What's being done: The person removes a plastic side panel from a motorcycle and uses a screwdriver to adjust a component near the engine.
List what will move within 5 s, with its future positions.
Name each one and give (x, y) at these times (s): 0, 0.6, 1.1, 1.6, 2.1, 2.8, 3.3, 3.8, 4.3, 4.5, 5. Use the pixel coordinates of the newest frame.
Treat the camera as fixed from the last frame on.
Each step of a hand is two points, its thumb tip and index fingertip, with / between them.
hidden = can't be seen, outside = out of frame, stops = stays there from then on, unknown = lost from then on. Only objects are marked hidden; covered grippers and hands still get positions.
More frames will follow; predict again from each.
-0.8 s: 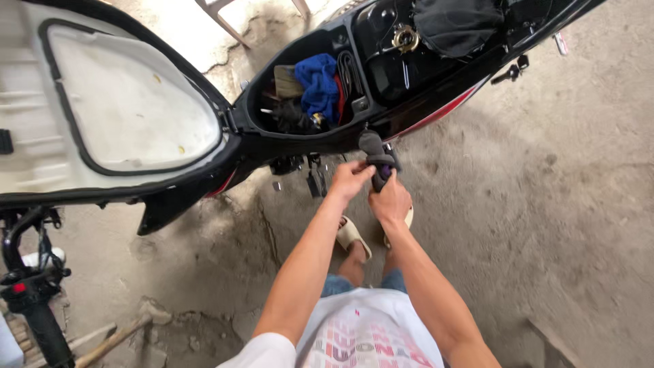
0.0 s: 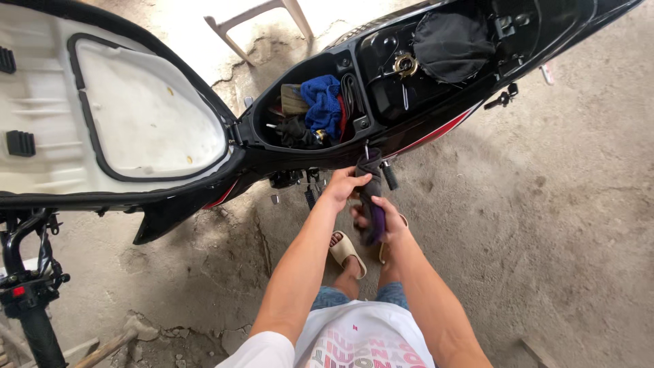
purple tool wrapped in dark gray cloth: (372, 199) (379, 201) (374, 201) (374, 199) (379, 199) (377, 179) (381, 193) (375, 194) (381, 182) (379, 182) (384, 183)
left hand: (368, 177)/(369, 174) (374, 177)/(371, 171) (379, 182)/(374, 173) (383, 188)/(364, 179) (376, 178)/(374, 170) (369, 177)/(368, 167) (381, 176)/(364, 156) (354, 173)/(351, 139) (355, 176)/(352, 142) (325, 159)/(326, 151) (276, 137)/(279, 133)
right hand: (374, 198)/(363, 196) (371, 201)/(373, 186) (371, 202)/(372, 195) (367, 197)/(371, 189) (379, 195)/(385, 190) (363, 201)/(378, 200) (383, 193)/(373, 196) (369, 193)/(367, 190) (379, 191)/(391, 179) stops

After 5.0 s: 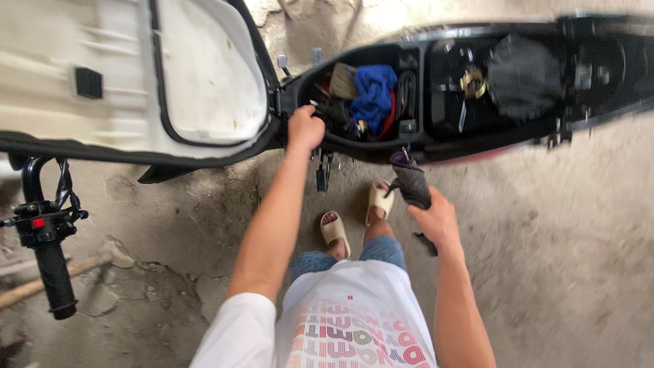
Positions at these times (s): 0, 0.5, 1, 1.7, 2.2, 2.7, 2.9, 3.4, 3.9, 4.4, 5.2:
purple tool wrapped in dark gray cloth: (416, 196) (354, 80) (367, 71) (415, 81) (447, 186) (443, 224) (442, 228) (418, 216) (400, 198) (399, 199) (396, 204)
yellow-handled screwdriver: hidden hidden hidden hidden (371, 135) (397, 142) (403, 150) (420, 148) (414, 145) (420, 148) (425, 142)
left hand: (315, 118)/(318, 114) (371, 115)/(348, 109) (326, 120)/(327, 124) (323, 116)/(317, 114) (360, 125)/(356, 121) (395, 135)/(388, 132) (405, 147)/(399, 141) (426, 151)/(422, 145) (418, 140)/(414, 136) (425, 147)/(420, 143) (427, 135)/(427, 129)
right hand: (411, 204)/(422, 194) (360, 98)/(350, 80) (369, 90)/(360, 79) (414, 105)/(411, 91) (435, 197)/(438, 187) (432, 231)/(437, 223) (431, 235)/(436, 227) (408, 224)/(414, 215) (391, 200)/(398, 195) (392, 200)/(395, 199) (393, 201)/(396, 191)

